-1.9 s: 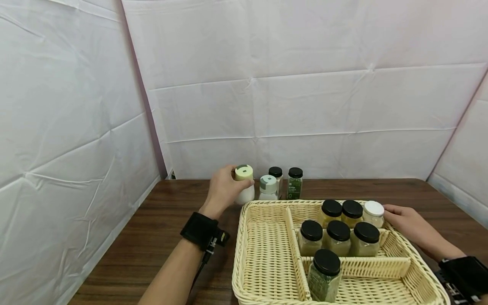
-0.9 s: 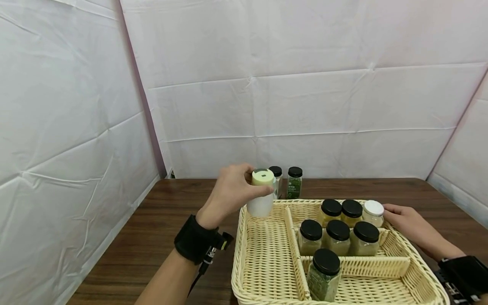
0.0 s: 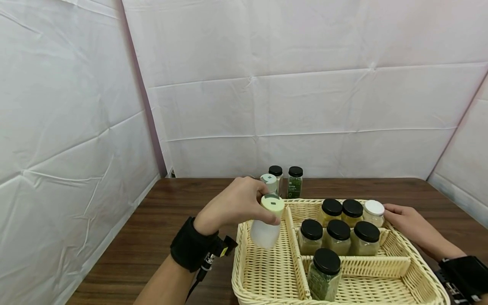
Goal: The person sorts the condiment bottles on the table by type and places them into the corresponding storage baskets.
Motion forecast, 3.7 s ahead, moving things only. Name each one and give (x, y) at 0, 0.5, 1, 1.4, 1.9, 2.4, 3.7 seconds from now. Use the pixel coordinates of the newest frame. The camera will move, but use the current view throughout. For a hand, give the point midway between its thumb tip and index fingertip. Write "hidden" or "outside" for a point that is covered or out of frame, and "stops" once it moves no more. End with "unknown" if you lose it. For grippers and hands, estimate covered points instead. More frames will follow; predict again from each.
white bottle with yellow-green cap: (268, 222) (272, 238) (279, 252) (282, 260) (285, 269) (285, 272) (285, 273)
left hand: (275, 212) (276, 227) (281, 240) (284, 248) (287, 255) (289, 258) (286, 212)

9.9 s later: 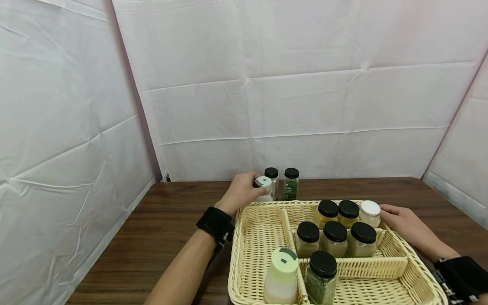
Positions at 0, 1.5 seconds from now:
left hand: (267, 186) (262, 176)

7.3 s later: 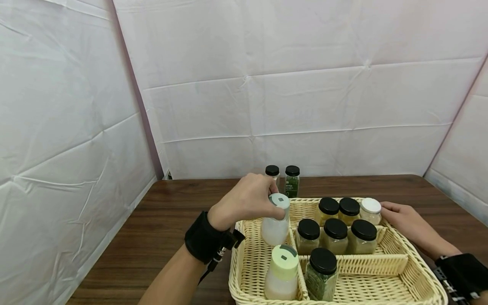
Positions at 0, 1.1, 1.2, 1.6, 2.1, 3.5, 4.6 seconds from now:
white bottle with pale blue cap: (276, 220) (277, 231) (277, 232) (278, 236) (277, 240) stops
left hand: (280, 205) (276, 218) (277, 218) (277, 223) (278, 227) (279, 230) (280, 213)

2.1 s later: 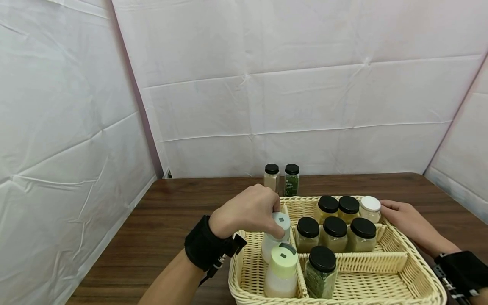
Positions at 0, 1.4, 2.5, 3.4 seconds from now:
left hand: (277, 225) (278, 229) (280, 211) (279, 187)

